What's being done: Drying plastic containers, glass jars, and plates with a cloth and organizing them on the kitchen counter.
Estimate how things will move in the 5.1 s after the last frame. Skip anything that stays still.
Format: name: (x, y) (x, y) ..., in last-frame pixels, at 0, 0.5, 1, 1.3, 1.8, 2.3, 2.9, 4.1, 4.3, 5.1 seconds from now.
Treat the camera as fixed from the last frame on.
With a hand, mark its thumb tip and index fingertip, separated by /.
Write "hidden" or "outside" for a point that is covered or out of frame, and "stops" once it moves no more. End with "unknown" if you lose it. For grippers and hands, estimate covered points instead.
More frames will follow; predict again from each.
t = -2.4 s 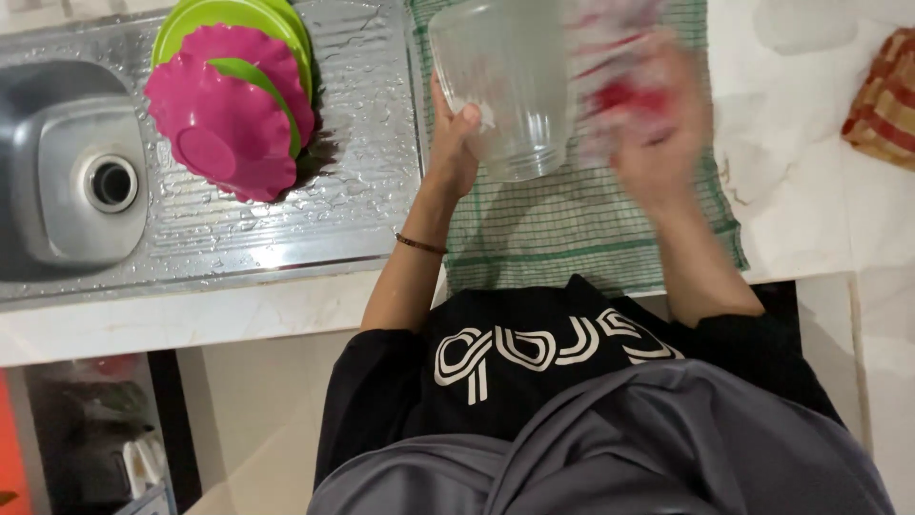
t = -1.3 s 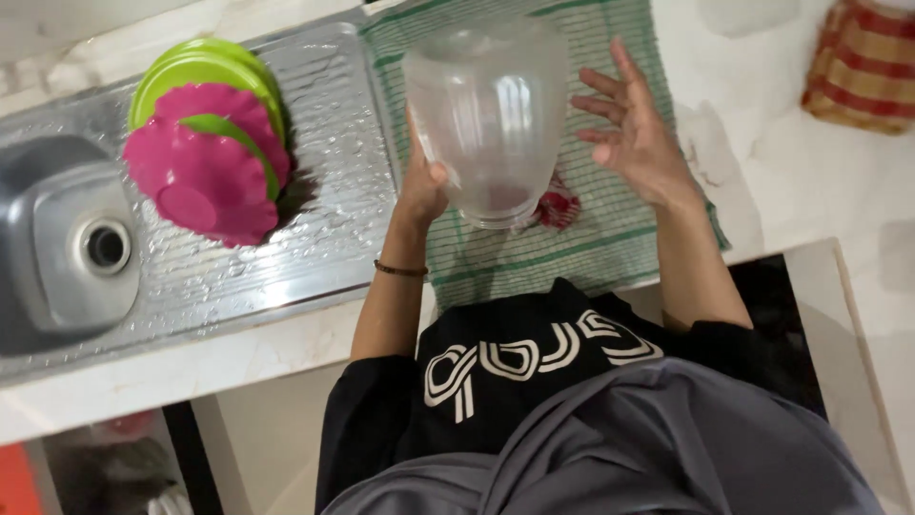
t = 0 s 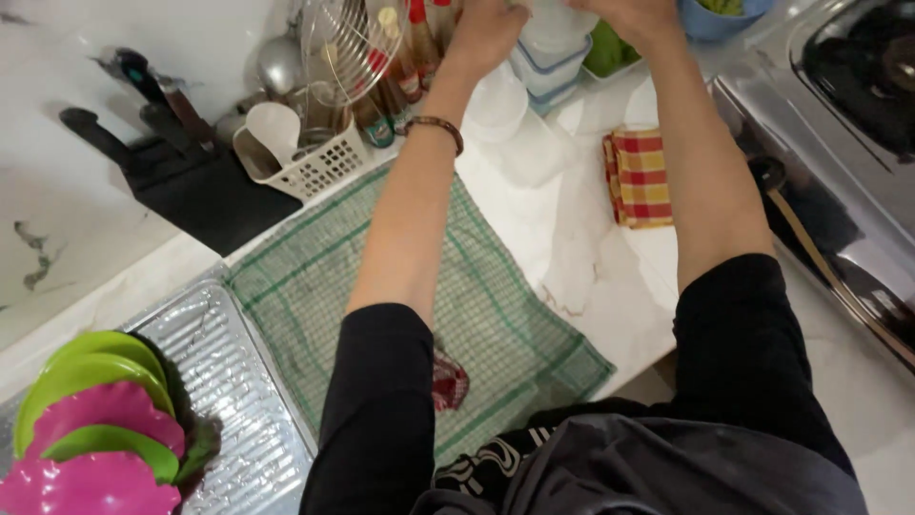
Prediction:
red and white checked cloth: (448, 381) (448, 381) (448, 381) (448, 381) (448, 381) (448, 381) (448, 381) (448, 381) (448, 381) (287, 344)
pink scalloped bowl: (89, 486) (89, 486) (89, 486) (89, 486) (89, 486) (89, 486) (22, 461) (212, 373) (253, 354) (220, 363)

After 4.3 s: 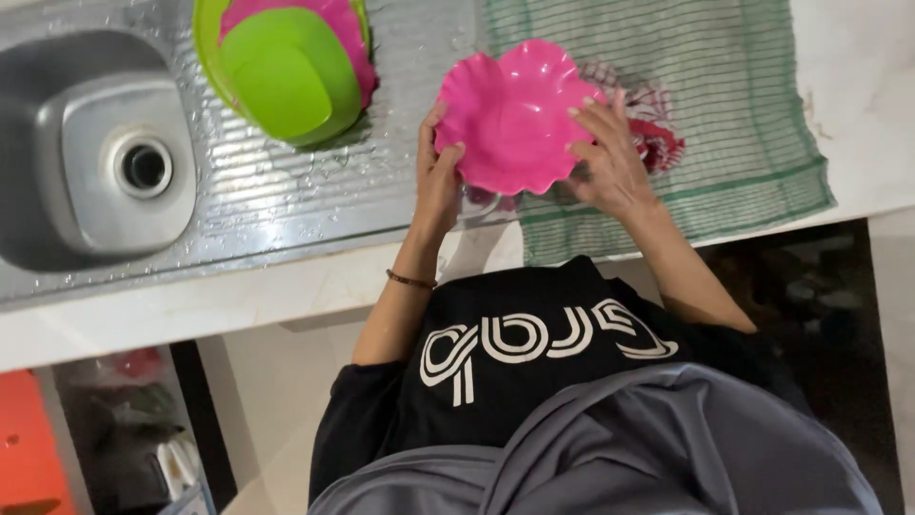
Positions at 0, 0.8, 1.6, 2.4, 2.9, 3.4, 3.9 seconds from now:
red and white checked cloth: (646, 129) (614, 111) (546, 124) (546, 124) (538, 94) (553, 114) (833, 153)
pink scalloped bowl: (515, 117) (465, 114) (307, 163) (233, 97) (264, 102) stops
left hand: (458, 148)/(446, 104) (429, 167)/(400, 134) (211, 202)/(242, 165) (228, 135)/(174, 127) (221, 151)/(169, 139) (445, 174)/(423, 147) (607, 252)/(614, 210)
right hand: (566, 163)/(575, 137) (612, 151)/(622, 115) (362, 187)/(351, 104) (347, 114)/(347, 31) (535, 145)/(555, 90) (567, 147)/(566, 116) (838, 166)/(860, 146)

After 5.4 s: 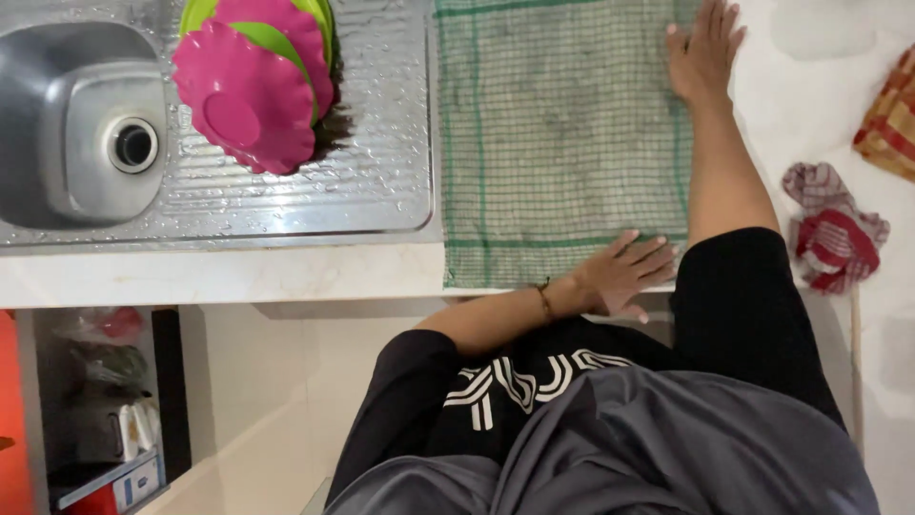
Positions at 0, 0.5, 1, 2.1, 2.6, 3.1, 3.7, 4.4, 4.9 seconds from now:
red and white checked cloth: (832, 232) (832, 232) (832, 232) (832, 232) (832, 232) (832, 232) (832, 232) (863, 268) hidden
green checked towel: (565, 143) (518, 144) (477, 153) (427, 159) (416, 157) (394, 146) (386, 111) (387, 121) (387, 121)
left hand: (646, 319)/(677, 268) (567, 302)/(589, 263) (486, 303)/(495, 255) (438, 281)/(441, 240) (499, 254)/(492, 199) (438, 259)/(433, 222) (392, 227)/(370, 187) (379, 225)/(364, 188) (391, 236)/(376, 201)
right hand: (669, 28)/outside (554, 35)/outside (451, 40)/outside unknown

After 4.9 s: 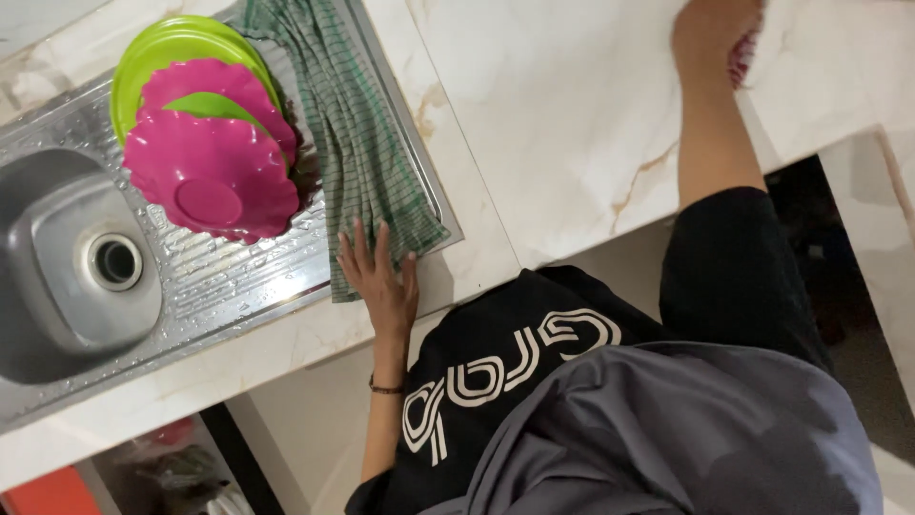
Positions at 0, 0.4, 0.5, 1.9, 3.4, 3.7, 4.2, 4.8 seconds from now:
red and white checked cloth: hidden hidden hidden (242, 487) outside outside outside (42, 287)
left hand: (411, 252)/(385, 224) (407, 291)/(381, 270) (409, 281)/(383, 258) (329, 325)/(326, 302) (156, 375)/(178, 322) (267, 352)/(264, 329) (210, 311)/(233, 300) (191, 185)/(186, 182)

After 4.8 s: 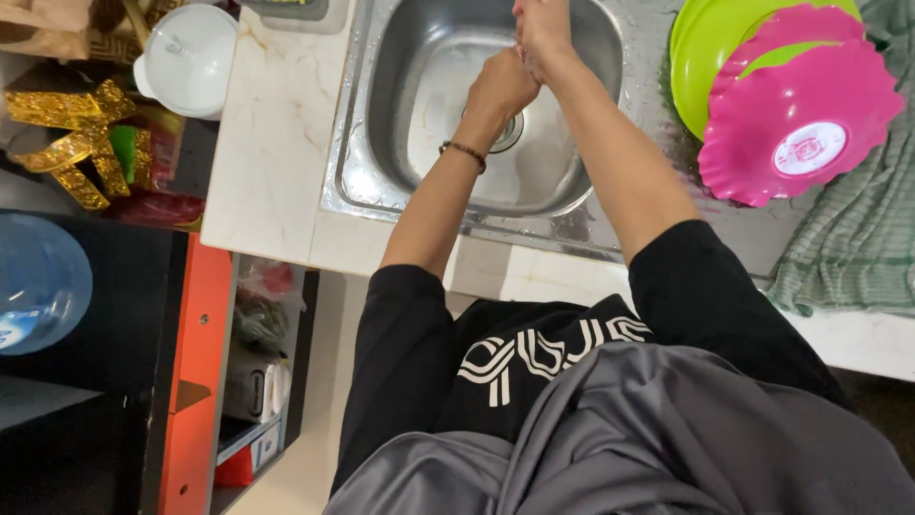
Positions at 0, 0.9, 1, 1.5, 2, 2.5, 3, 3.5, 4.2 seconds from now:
red and white checked cloth: (523, 54) (544, 76) (539, 90) (557, 154) (532, 92) (531, 98) (572, 135) (645, 184) outside
pink scalloped bowl: (801, 123) (801, 123) (801, 123) (801, 123) (801, 123) (801, 123) (801, 123) (801, 123) (600, 71)
left hand: (539, 67)/(526, 63) (555, 116)/(552, 121) (545, 120)/(561, 126) (569, 175)/(561, 167) (555, 100)/(537, 100) (550, 117)/(535, 115) (559, 111)/(558, 83) (592, 139)/(597, 135) (526, 86)/(513, 61)
right hand: outside/(521, 10) (551, 4)/(528, 22) (594, 25)/(519, 25) (598, 43)/(597, 115) (537, 14)/(532, 49) (542, 15)/(537, 53) (591, 155)/(613, 95) (733, 237)/(737, 226) outside

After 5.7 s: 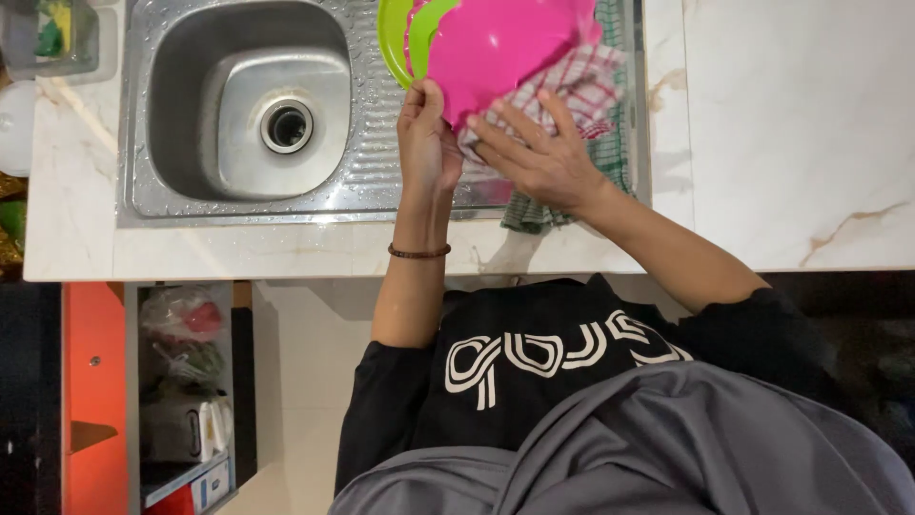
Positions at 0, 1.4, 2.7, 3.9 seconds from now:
red and white checked cloth: (560, 103) (583, 145) (675, 109) (670, 165)
pink scalloped bowl: (508, 51) (519, 82) (590, 116) (594, 143)
left hand: (429, 83)/(437, 78) (429, 100)/(441, 99) (527, 159)/(516, 113) (528, 154)/(526, 115)
right hand: (494, 151)/(482, 145) (587, 163)/(574, 151) (644, 116)/(635, 107) (657, 173)/(643, 180)

